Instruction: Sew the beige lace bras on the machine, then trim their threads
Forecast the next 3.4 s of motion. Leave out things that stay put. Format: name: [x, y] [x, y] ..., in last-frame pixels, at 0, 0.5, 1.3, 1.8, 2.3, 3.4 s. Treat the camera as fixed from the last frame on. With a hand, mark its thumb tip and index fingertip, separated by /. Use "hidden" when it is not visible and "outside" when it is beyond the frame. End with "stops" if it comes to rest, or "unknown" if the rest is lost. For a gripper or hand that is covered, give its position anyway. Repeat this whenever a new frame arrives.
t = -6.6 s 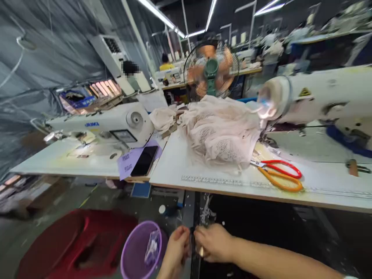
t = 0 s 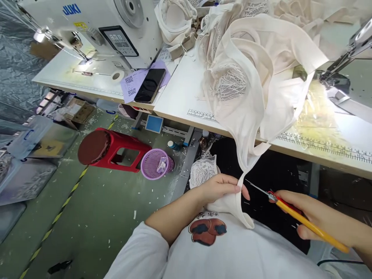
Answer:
red and orange scissors: [294, 213] [287, 208] [307, 215] [312, 211] [316, 208] [352, 215]
beige lace bra: [218, 192] [216, 192] [227, 181] [250, 191] [255, 191] [268, 195]
left hand: [244, 192]/[248, 200] [243, 196]/[245, 204] [279, 202]/[278, 179] [276, 192]/[268, 188] [291, 186]/[270, 192] [290, 188]/[278, 190]
right hand: [281, 225]/[278, 213] [282, 225]/[283, 211] [280, 221]/[290, 215] unknown

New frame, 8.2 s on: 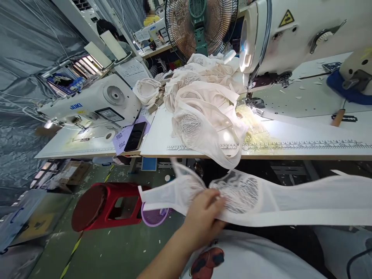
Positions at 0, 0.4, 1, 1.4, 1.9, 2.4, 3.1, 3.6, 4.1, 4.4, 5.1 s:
red and orange scissors: hidden [292, 170] [273, 166] [283, 226] [294, 235] [284, 194] [269, 189] [281, 198] [278, 207] [280, 205] [283, 200]
beige lace bra: [238, 198] [254, 173] stops
beige lace bra: [208, 124] [210, 126] [211, 136] [222, 200] [242, 210] [237, 213] [243, 199] [250, 193] [235, 207] [230, 203] [237, 203]
left hand: [217, 216]/[221, 206] [183, 122]/[184, 111] [174, 123]/[172, 117] [172, 194]/[176, 197] [249, 190]/[262, 193] [240, 190]/[246, 197] [243, 186]/[256, 181] [250, 181]/[259, 171] [234, 209]/[226, 210] [227, 199]/[222, 199] [254, 187]/[240, 188]

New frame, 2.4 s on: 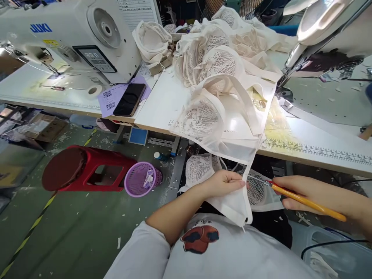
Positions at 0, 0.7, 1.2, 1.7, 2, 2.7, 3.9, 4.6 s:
red and orange scissors: [294, 196] [280, 189] [292, 200] [285, 208] [286, 206] [289, 201] [296, 196] [296, 198]
beige lace bra: [231, 203] [244, 193] [253, 188] [235, 199] [227, 193] [236, 195] [241, 192] [242, 192]
left hand: [245, 184]/[249, 192] [254, 181]/[271, 179] [261, 177]/[274, 169] [240, 203]/[230, 202] [229, 190]/[222, 189] [268, 184]/[247, 182] [250, 177]/[243, 171] [246, 175]/[242, 172]
right hand: [274, 199]/[277, 199] [272, 189]/[265, 191] [275, 195]/[286, 195] [265, 199]/[267, 202] unknown

